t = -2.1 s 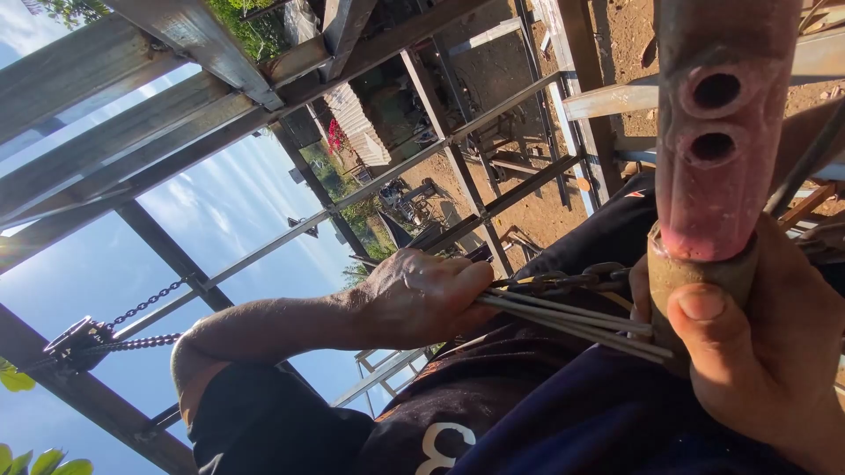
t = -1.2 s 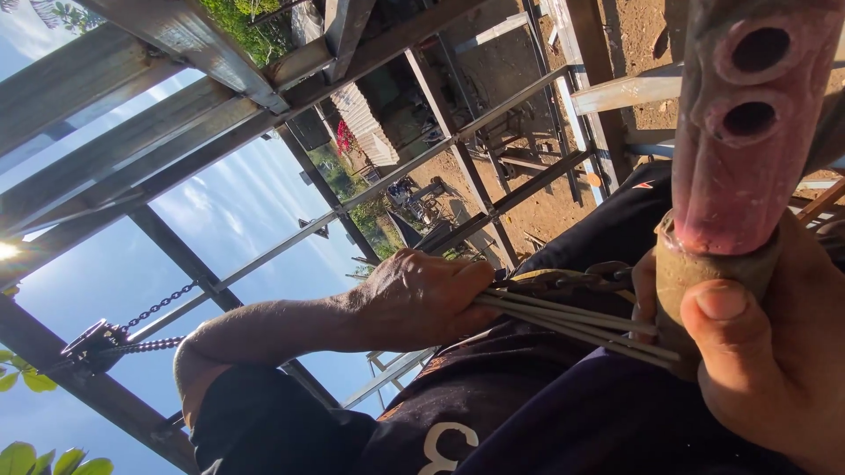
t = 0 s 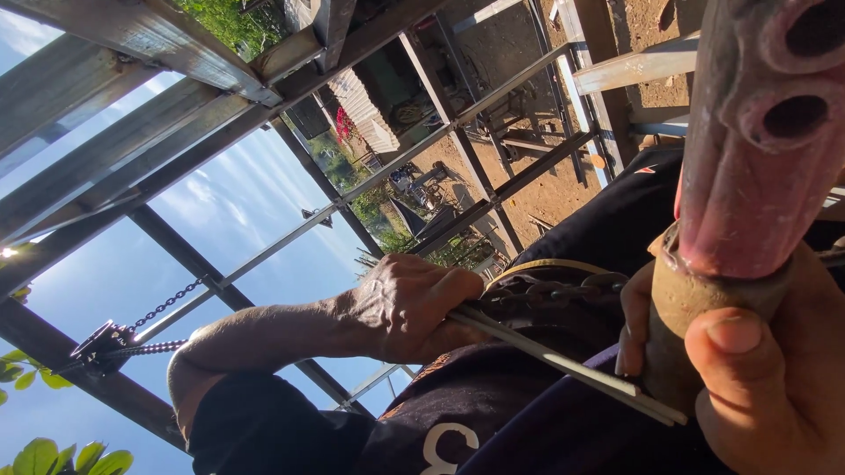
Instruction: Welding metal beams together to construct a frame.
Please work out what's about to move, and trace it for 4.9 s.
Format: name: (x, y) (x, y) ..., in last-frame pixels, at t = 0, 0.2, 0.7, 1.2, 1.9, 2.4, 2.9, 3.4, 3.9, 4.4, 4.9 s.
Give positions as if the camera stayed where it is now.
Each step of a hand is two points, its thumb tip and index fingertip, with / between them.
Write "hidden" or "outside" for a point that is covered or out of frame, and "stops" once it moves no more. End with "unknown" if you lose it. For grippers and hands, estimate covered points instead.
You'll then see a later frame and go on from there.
pink welding electrode holder: (759, 178) (730, 179) (717, 178) (748, 182) (687, 167) (703, 171) (677, 171) (696, 169) (724, 163) (676, 174) (703, 180)
left hand: (477, 343)/(478, 302) (489, 334)/(475, 305) (496, 333)/(478, 307) (498, 332)/(480, 306) (499, 323)/(477, 301) (505, 328)/(476, 308) (496, 323)/(477, 308) (491, 335)/(475, 308) (496, 323)/(477, 304) (497, 332)/(480, 307) (490, 336)/(476, 308)
right hand: (720, 309)/(662, 266) (709, 303)/(648, 274) (710, 308)/(649, 270) (723, 314)/(655, 255) (693, 289)/(643, 328) (701, 301)/(640, 281) (687, 292)/(633, 335) (696, 295)/(635, 303) (714, 297)/(646, 272) (703, 295)/(639, 297) (704, 306)/(637, 303)

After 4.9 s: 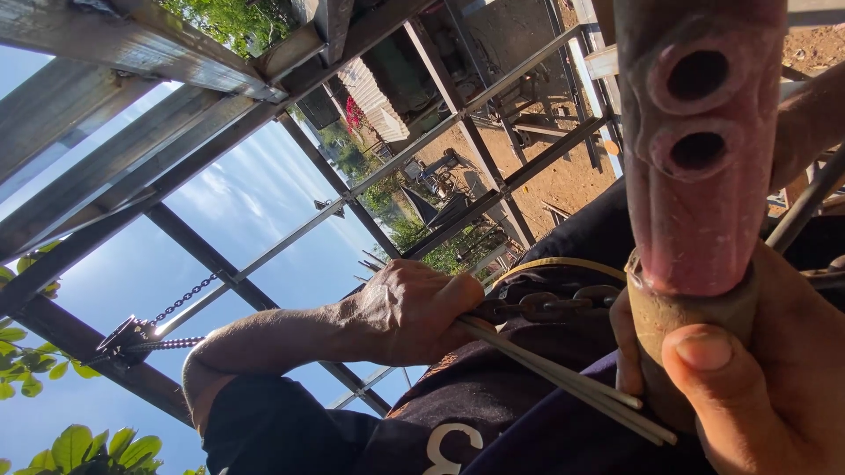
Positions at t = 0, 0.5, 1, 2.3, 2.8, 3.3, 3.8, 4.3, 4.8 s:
pink welding electrode holder: (696, 191) (661, 191) (668, 187) (678, 183) (653, 180) (640, 182) (659, 182) (668, 181) (633, 182)
left hand: (485, 342)/(474, 311) (492, 340)/(476, 311) (499, 325)/(476, 312) (494, 330)/(471, 308) (492, 321)/(466, 306) (492, 333)/(478, 304) stops
right hand: (691, 329)/(630, 314) (686, 322)/(630, 310) (673, 318)/(624, 359) (671, 321)/(636, 360) (664, 319)/(627, 319) (654, 316)/(631, 342) (664, 318)/(633, 335) (668, 319)/(635, 322) (648, 318)/(622, 317)

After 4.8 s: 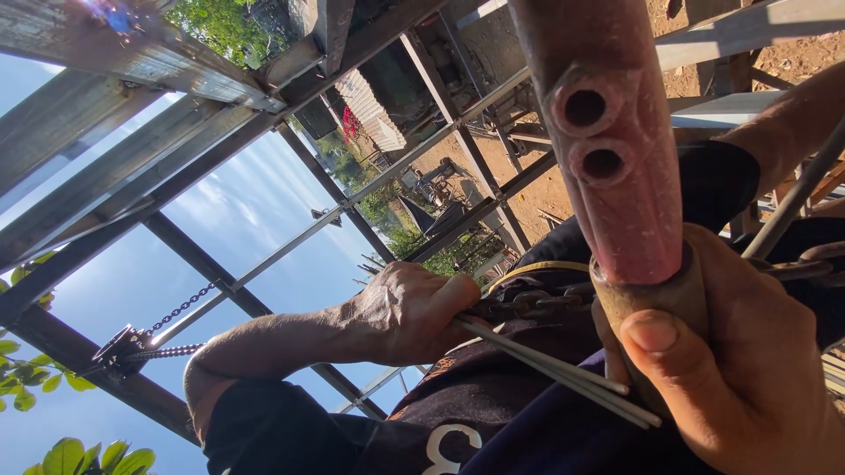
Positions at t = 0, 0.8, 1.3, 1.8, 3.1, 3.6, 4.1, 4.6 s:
pink welding electrode holder: (621, 185) (612, 183) (617, 186) (645, 176) (604, 175) (613, 176) (633, 172) (616, 174)
right hand: (637, 313)/(613, 314) (631, 313)/(612, 308) (636, 318)/(617, 305) (639, 304)/(639, 337) (625, 310)/(611, 298) (631, 314)/(619, 303) (640, 305)/(652, 339) (634, 307)/(626, 291)

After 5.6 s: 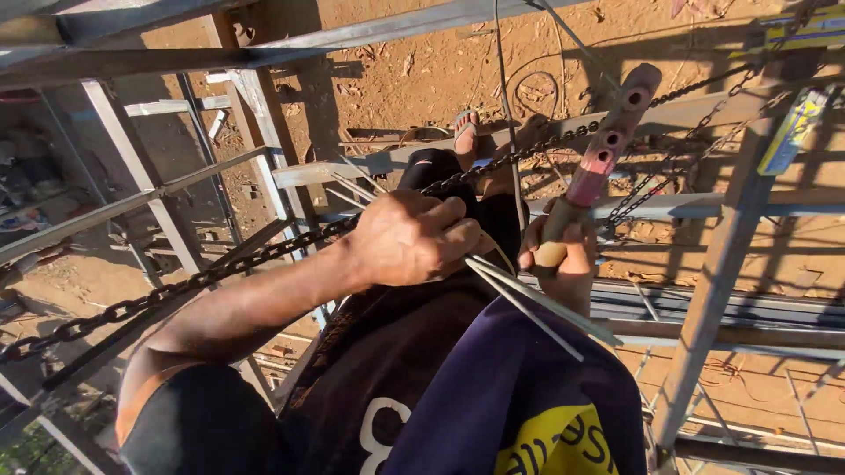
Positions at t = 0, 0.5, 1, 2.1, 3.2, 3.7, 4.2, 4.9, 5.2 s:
pink welding electrode holder: (601, 161) (510, 128) (544, 141) (479, 113) (467, 102) (441, 106) (456, 105) (446, 99) (467, 100)
bunch of grey welding rods: (473, 263) (510, 340) (491, 344) (474, 300) stops
left hand: (474, 255)/(467, 235) (516, 354)/(492, 320) (485, 346)/(468, 327) (472, 311)/(451, 295) (477, 314)/(456, 293) stops
right hand: (574, 228)/(543, 216) (524, 210)/(522, 221) (506, 216)/(510, 208) (475, 188)/(496, 169) (466, 178)/(487, 162) (442, 175)/(467, 157) (453, 179)/(475, 163) (447, 173)/(466, 157) (463, 176)/(480, 164)

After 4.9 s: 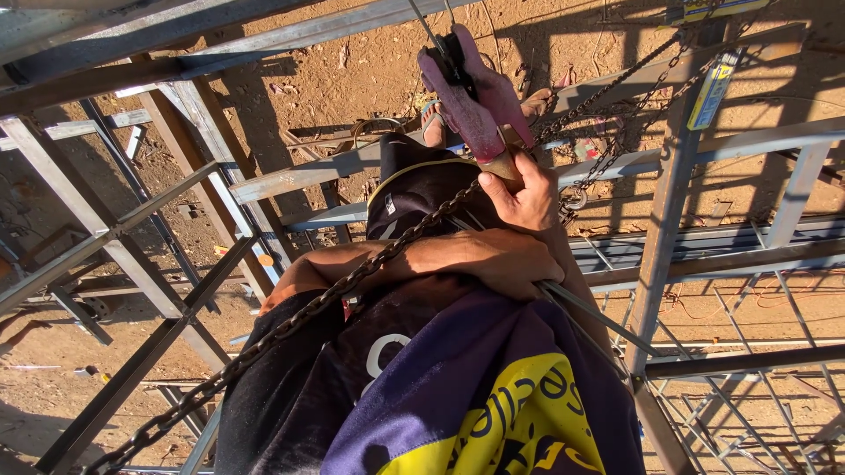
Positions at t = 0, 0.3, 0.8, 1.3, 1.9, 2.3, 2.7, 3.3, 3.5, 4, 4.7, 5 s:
pink welding electrode holder: (479, 106) (493, 104) (491, 96) (501, 95) (492, 98) (501, 97) (491, 97) (500, 95) (492, 96) (490, 96) (487, 97) (498, 94)
right hand: (488, 175)/(502, 158) (497, 176)/(509, 162) (496, 170)/(504, 160) (500, 170)/(503, 171) (495, 172)/(506, 166) (499, 171)/(504, 171) (493, 170)/(502, 165) (504, 169)/(509, 165) (498, 169)/(505, 163) (493, 171)/(505, 156) (494, 172)/(501, 160) (505, 168)/(508, 166)

